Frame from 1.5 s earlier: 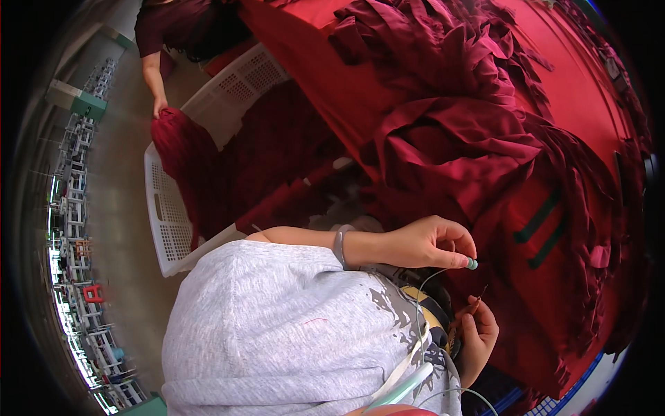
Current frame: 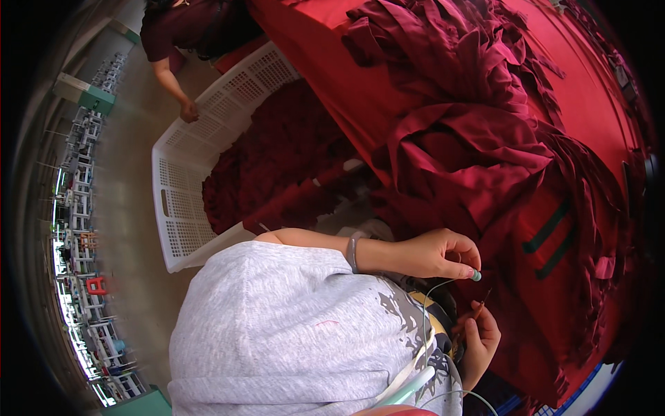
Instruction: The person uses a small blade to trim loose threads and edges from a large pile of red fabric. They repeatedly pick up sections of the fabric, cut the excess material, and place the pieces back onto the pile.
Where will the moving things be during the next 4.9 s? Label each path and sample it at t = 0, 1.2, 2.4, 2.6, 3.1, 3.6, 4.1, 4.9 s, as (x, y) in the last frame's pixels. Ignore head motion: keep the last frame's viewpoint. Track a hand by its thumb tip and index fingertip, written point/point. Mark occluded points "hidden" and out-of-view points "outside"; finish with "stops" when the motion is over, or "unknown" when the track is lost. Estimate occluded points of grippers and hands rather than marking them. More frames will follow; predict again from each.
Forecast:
seam ripper with orange handle: (479, 309) (492, 305) (480, 274) (475, 275) (471, 277) (474, 275) (484, 286) (474, 288)
mint green wired earbud: (475, 276) (460, 239) (476, 239) (474, 239) (471, 245) (465, 240) (456, 219) (458, 244)
left hand: (471, 277)/(474, 275) (452, 238)/(462, 230) (464, 241)/(475, 233) (461, 242)/(472, 233) (457, 251)/(476, 235) (454, 242)/(468, 228) (446, 221)/(456, 211) (448, 243)/(457, 235)
right hand: (468, 320)/(473, 303) (483, 314)/(496, 294) (466, 289)/(487, 267) (461, 290)/(483, 268) (459, 292)/(480, 270) (462, 291)/(484, 268) (469, 299)/(490, 280) (463, 301)/(480, 281)

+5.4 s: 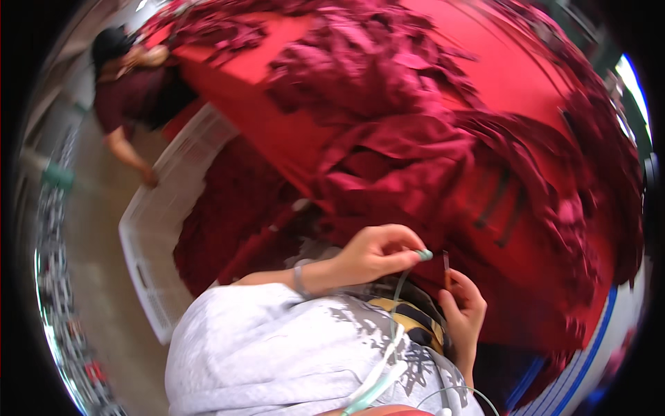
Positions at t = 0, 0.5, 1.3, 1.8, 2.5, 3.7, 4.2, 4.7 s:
seam ripper with orange handle: (447, 277) (448, 277) (437, 274) (478, 275) (491, 279) (490, 279) (489, 277) (500, 279)
left hand: (413, 259)/(419, 254) (419, 262)/(425, 257) (201, 310)/(179, 274) (324, 401)/outside (295, 415)/outside (307, 406)/outside unknown
right hand: (442, 293)/(449, 272) (439, 293)/(447, 271) (433, 291)/(438, 269) (468, 289)/(481, 268) (484, 290)/(496, 271) (480, 290)/(493, 272) (478, 287)/(490, 270) (492, 286)/(510, 270)

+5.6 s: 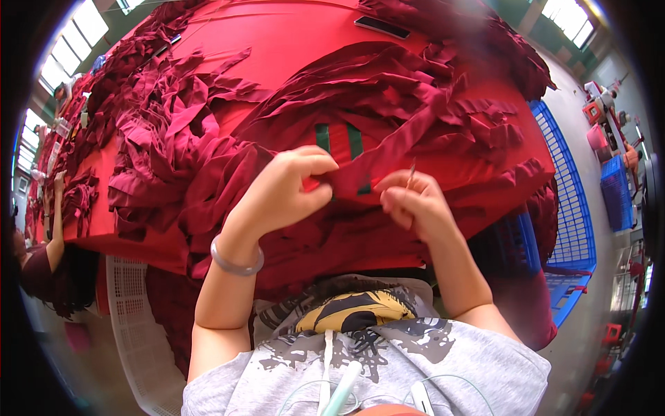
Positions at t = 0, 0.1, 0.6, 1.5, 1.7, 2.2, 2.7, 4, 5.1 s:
seam ripper with orange handle: (409, 180) (412, 187) (552, 127) (549, 153) (548, 157) (360, 191) (367, 200) (354, 198) (367, 177)
long dark red fabric strip: (382, 156) (395, 165) (424, 179) (423, 188) (426, 186) (384, 184) stops
left hand: (326, 186)/(331, 171) (335, 212)/(335, 197) (293, 225)/(283, 220) (271, 187)/(272, 181) (277, 191)/(280, 177) (331, 219)/(335, 189) (342, 219)/(345, 187) (340, 220)/(343, 194) (340, 218)/(348, 192)
right hand: (392, 184)/(384, 182) (400, 185)/(381, 185) (553, 113)/(552, 109) (545, 159)/(549, 158) (542, 155)/(548, 152) (378, 215)/(367, 193) (377, 226)/(370, 202) (365, 223)/(357, 201) (375, 204)/(370, 180)

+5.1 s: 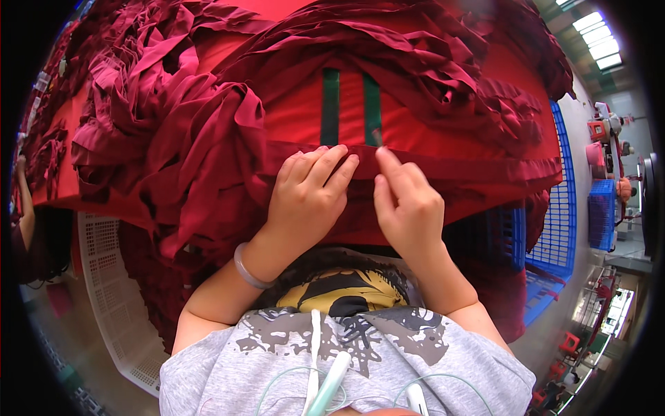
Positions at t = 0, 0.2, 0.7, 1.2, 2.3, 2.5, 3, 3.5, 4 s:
seam ripper with orange handle: (380, 145) (374, 134) (366, 202) (417, 185) hidden hidden hidden hidden (375, 152)
long dark red fabric strip: (421, 165) (421, 165) (393, 166) (392, 178) (392, 178) (392, 178) hidden hidden hidden
long dark red fabric strip: hidden hidden hidden hidden (450, 148) (439, 146) (431, 158) (441, 164) (425, 152)
left hand: (338, 187)/(352, 157) (336, 190)/(351, 160) (339, 185)/(340, 163) (297, 87)/(290, 69) (288, 159)/(274, 161) (289, 142)/(266, 151) (263, 134)/(272, 122) (336, 185)/(344, 151) (348, 188)/(360, 148)
right hand: (385, 179)/(384, 149) (382, 154)/(380, 128) (351, 200)/(357, 192) (402, 183)/(418, 196) (592, 154)/(586, 134) (590, 146)/(587, 137) (560, 165)/(563, 163) (550, 142)/(554, 139) (383, 187)/(381, 159)

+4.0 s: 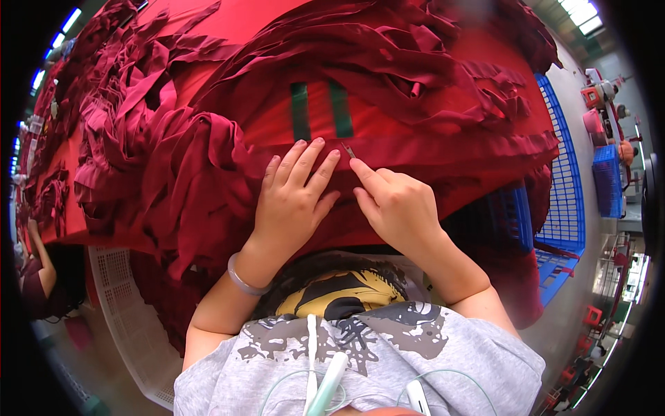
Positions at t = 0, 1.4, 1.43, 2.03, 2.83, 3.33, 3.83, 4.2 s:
seam ripper with orange handle: (352, 156) (351, 136) (350, 138) (333, 134) hidden hidden hidden hidden
long dark red fabric strip: hidden hidden hidden hidden (381, 86) (414, 129) (379, 156) (384, 185)
left hand: (332, 194)/(337, 154) (325, 191)/(333, 158) (325, 192)/(334, 159) (324, 192)/(336, 154) (239, 129)/(237, 107) (294, 150)/(280, 129) (223, 136)/(213, 153) (255, 135)/(249, 133)
right hand: (365, 189)/(359, 161) (357, 173)/(352, 150) (359, 171)/(354, 148) (340, 133)/(342, 129) (479, 113)/(480, 110) (576, 125)/(586, 118) (586, 135)/(586, 134) (551, 129)/(551, 127)

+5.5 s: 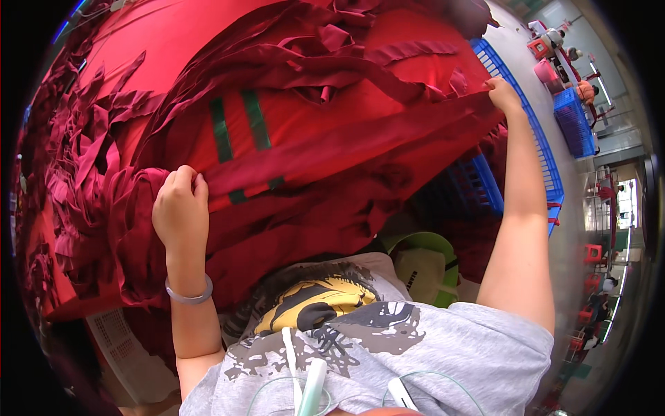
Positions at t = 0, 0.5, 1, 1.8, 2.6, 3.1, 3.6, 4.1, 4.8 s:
seam ripper with orange handle: hidden hidden (446, 76) (286, 128) (263, 173) (267, 147) (266, 169) (253, 154) (275, 114)
long dark red fabric strip: (348, 139) (348, 138) (316, 156) (271, 165) stops
left hand: (197, 174)/(190, 180) (252, 208)/(247, 178) (257, 202)/(240, 172) (277, 208)/(255, 166) (270, 202)/(245, 169) (267, 205)/(252, 171) (268, 205)/(258, 171) (269, 205)/(259, 170) (262, 202)/(259, 170)
right hand: (491, 87)/(484, 82) (483, 103)/(479, 95) (437, 77)/(445, 64) (292, 158)/(289, 135) (276, 196)/(266, 177) (282, 173)/(275, 152) (281, 189)/(271, 170) (267, 155)/(266, 149) (272, 131)/(269, 128)

